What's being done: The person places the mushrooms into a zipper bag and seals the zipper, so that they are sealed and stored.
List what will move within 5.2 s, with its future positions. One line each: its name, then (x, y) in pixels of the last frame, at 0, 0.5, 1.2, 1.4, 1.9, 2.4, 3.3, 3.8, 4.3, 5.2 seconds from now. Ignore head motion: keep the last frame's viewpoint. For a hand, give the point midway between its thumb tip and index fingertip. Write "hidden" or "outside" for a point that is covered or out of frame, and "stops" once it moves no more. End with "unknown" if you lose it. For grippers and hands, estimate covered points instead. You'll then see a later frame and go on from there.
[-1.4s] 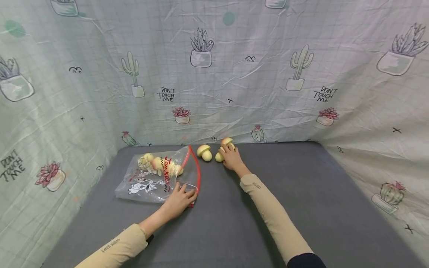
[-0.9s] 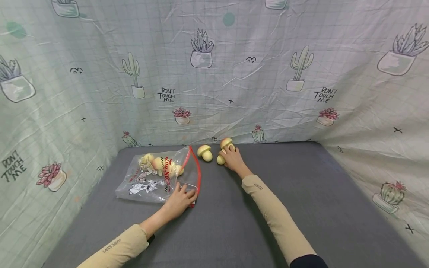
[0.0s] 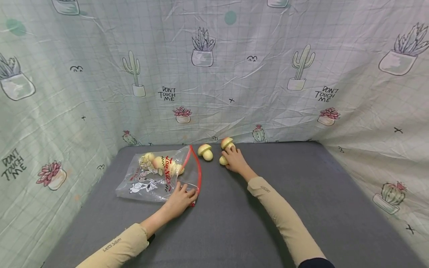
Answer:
yellow toy mushroom: (225, 158) (224, 159) (223, 161) (222, 163) (218, 167) (212, 169) (202, 170) (197, 170) stops
right hand: (223, 161) (222, 162) (218, 163) (217, 163) (213, 166) (210, 169) (203, 172) (199, 171) (196, 172) (198, 175)

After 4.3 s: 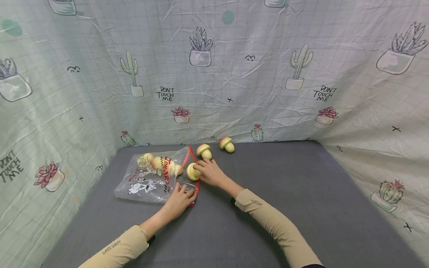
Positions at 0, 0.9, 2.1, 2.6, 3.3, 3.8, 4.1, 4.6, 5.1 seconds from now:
yellow toy mushroom: (194, 171) (194, 172) (190, 171) (191, 172) (189, 170) (186, 168) (185, 168) stops

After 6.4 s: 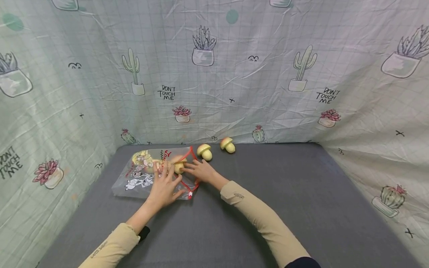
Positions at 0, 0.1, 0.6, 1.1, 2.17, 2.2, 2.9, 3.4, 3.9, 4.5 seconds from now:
right hand: (185, 177) (185, 177) (185, 177) (187, 177) (207, 161) (208, 161) (223, 150) (225, 143) (223, 145) (224, 148)

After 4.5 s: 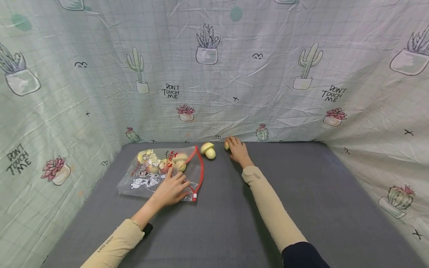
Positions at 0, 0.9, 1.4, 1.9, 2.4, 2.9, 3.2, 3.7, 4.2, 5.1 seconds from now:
yellow toy mushroom: (230, 144) (234, 148) (235, 150) (236, 151) (235, 155) (230, 160) (225, 164) (216, 169) (211, 170) (197, 172)
left hand: (187, 190) (187, 191) (187, 191) (187, 192) (188, 191) (190, 192) (189, 198) stops
right hand: (227, 146) (232, 148) (234, 151) (235, 153) (233, 156) (230, 161) (224, 165) (215, 170) (210, 171) (196, 173)

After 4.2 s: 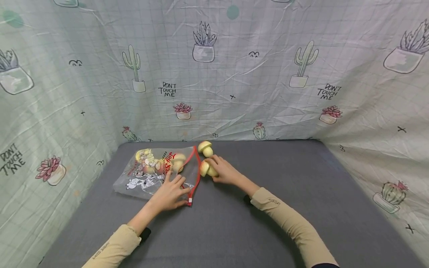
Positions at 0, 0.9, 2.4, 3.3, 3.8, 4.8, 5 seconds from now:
yellow toy mushroom: (208, 168) (195, 171) (192, 174) (190, 172) (187, 171) (183, 170) (182, 170)
right hand: (207, 169) (194, 171) (196, 179) (197, 181) (193, 179) (189, 179) (188, 180)

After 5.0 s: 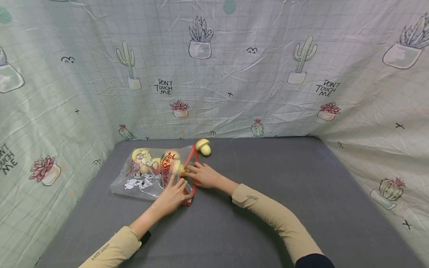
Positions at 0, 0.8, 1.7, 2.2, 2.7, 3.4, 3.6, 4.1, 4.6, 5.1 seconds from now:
yellow toy mushroom: (179, 169) (173, 168) stops
left hand: (189, 199) (185, 192) (178, 191) (181, 197) stops
right hand: (186, 178) (182, 176) (178, 174) (181, 178) (189, 173) (203, 158) (207, 154) (207, 146) (200, 145) (201, 149)

